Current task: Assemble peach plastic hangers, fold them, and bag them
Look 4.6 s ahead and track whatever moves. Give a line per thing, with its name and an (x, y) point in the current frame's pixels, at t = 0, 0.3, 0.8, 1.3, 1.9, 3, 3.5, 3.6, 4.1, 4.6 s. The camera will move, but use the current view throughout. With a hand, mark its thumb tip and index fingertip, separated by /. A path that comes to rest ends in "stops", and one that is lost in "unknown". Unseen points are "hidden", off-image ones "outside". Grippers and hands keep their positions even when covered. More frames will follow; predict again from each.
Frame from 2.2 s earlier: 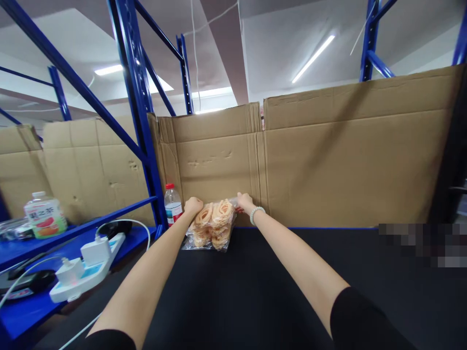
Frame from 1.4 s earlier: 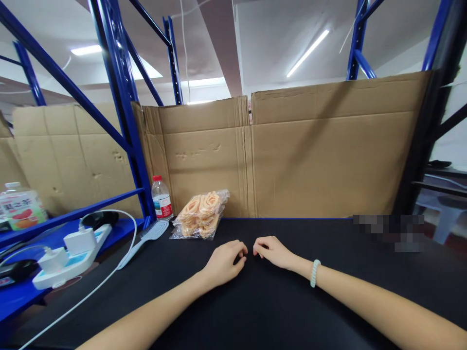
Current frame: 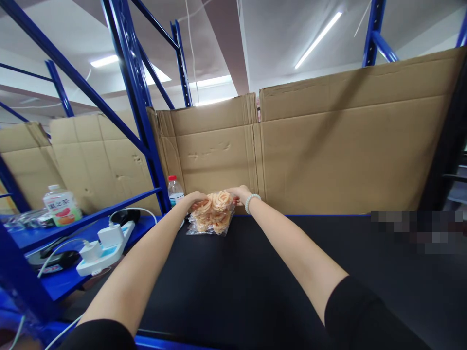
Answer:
clear plastic hanger bag: (214, 203) (213, 203) (247, 193) (303, 252) (291, 254) (307, 221) (273, 192) (266, 187) (226, 197) (222, 198)
peach folding hanger: hidden hidden hidden hidden hidden hidden (275, 227) (275, 227) (275, 227) (288, 224)

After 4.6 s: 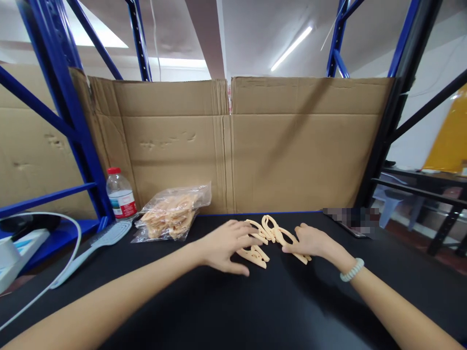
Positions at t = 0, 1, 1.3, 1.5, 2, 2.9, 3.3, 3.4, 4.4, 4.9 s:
peach folding hanger: (293, 247) (261, 245) (245, 245) (237, 238) (247, 253) (237, 290) (239, 294) (236, 285) (242, 258) (245, 259)
peach folding hanger: (254, 255) (256, 229) (256, 223) stops
peach folding hanger: (252, 227) (236, 218) stops
small peach hanger clip: hidden hidden hidden hidden hidden hidden hidden (286, 271) (268, 241) (276, 240)
left hand: (246, 266)/(259, 243) (260, 244)/(259, 227) (245, 238)/(244, 245) (235, 230)/(234, 235) (241, 231)/(245, 244) (255, 264)/(248, 280) (257, 267)/(250, 281) (255, 258)/(253, 273) (231, 224)/(246, 231) (247, 245)/(246, 235)
right hand: (283, 247)/(294, 242) (275, 243)/(258, 226) (268, 253)/(258, 236) (267, 244)/(266, 248) (268, 237)/(271, 236) (265, 260)/(258, 269) (268, 277)/(263, 290) (272, 262)/(262, 270) (279, 252)/(274, 253) (256, 277)/(257, 279)

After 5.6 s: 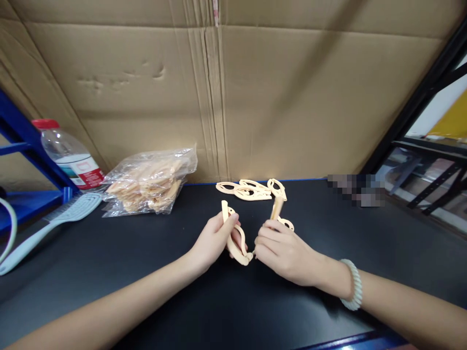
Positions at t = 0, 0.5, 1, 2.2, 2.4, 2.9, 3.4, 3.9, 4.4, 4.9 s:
peach folding hanger: (236, 239) (230, 222) (231, 215) (241, 230) (240, 231) (238, 239) (239, 252) (220, 252) (227, 239) (236, 243)
small peach hanger clip: hidden hidden hidden hidden hidden hidden hidden (293, 200) (290, 222) (278, 206)
left hand: (242, 213)/(239, 227) (235, 221)/(230, 212) (237, 211)/(237, 206) (242, 225)/(245, 212) (239, 223)/(244, 216) (238, 229)/(244, 222) (232, 244)/(242, 245) (237, 221)/(236, 234) (228, 204)/(227, 216) (232, 206)/(227, 217)
right hand: (259, 247)/(264, 260) (272, 241)/(269, 250) (284, 238)/(274, 228) (259, 234)/(247, 219) (264, 219)/(259, 216) (256, 228)/(255, 232) (252, 239)/(257, 251) (281, 205)/(277, 208) (286, 218)/(278, 225) (256, 264)/(244, 248)

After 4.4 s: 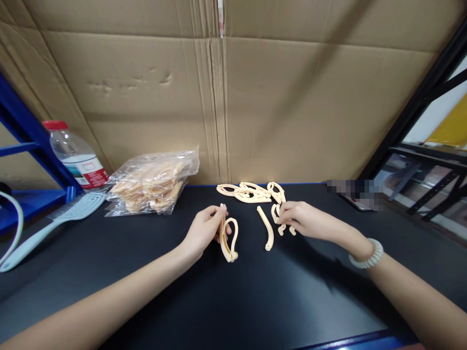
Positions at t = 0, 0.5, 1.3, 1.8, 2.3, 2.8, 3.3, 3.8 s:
peach folding hanger: (227, 239) (237, 243) (233, 229) (223, 218) (239, 224) (231, 215) stops
small peach hanger clip: (289, 224) (278, 208) (278, 208) hidden hidden hidden (290, 220) (290, 218)
peach hanger hook: hidden hidden hidden (265, 234) (249, 225) stops
left hand: (229, 205)/(228, 217) (233, 207)/(228, 218) (251, 245)/(246, 251) (243, 238)/(245, 248) (243, 249)/(246, 251) (240, 240)/(240, 239) stops
right hand: (286, 220)/(278, 227) (255, 264)/(244, 248) (258, 250)/(261, 255) (261, 233)/(262, 238) (255, 236)/(249, 236) (265, 246)/(264, 237) (283, 236)/(280, 223) (281, 211)/(283, 208)

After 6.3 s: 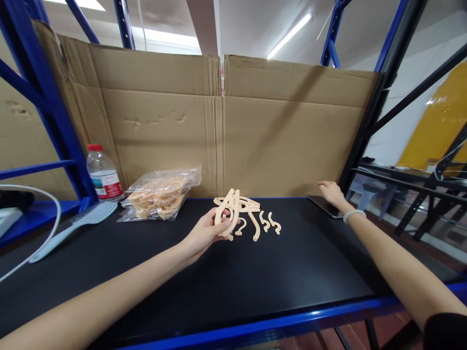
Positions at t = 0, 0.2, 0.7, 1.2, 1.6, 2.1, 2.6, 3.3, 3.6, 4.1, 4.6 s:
peach folding hanger: (227, 214) (232, 215) (224, 228) (240, 226) (235, 241) (228, 256) (226, 265) (219, 239) (221, 238) (229, 245) (236, 241)
small peach hanger clip: hidden hidden hidden hidden hidden hidden hidden (276, 200) (273, 218) (265, 216) (265, 216)
left hand: (237, 221)/(230, 215) (241, 227)/(234, 220) (231, 224)/(221, 225) (237, 231)/(235, 230) (241, 226)/(238, 234) (247, 233)/(242, 246) (247, 236)/(238, 249) (234, 215)/(235, 219) (229, 219)/(232, 217) (230, 218)/(238, 216) (239, 226)/(238, 234)
right hand: (316, 182)/(311, 181) (285, 189)/(279, 181) (254, 234)/(251, 234) (259, 217)/(266, 219) (256, 225)/(263, 225) (251, 229)/(249, 233) (254, 240)/(250, 246) (275, 212)/(271, 205) (275, 220)/(270, 214) (242, 262)/(236, 262) (250, 246)/(253, 252)

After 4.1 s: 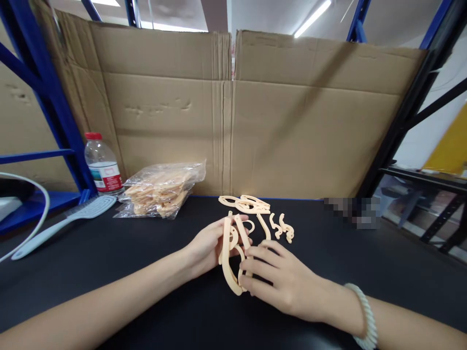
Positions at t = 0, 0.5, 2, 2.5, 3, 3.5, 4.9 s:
peach folding hanger: (234, 253) (242, 248) (235, 240) (245, 233) (242, 240) (241, 248) (234, 248)
left hand: (237, 221)/(245, 219) (247, 233)/(245, 242) (242, 239)/(239, 229) (245, 239)/(251, 228) (238, 235)/(245, 227) (234, 248)/(246, 244) (229, 217)/(226, 226)
right hand: (251, 280)/(243, 280) (260, 258)/(264, 265) (264, 253)/(248, 245) (264, 249)/(251, 235) (268, 228)/(265, 224) (254, 247)/(255, 262) (268, 256)/(252, 244)

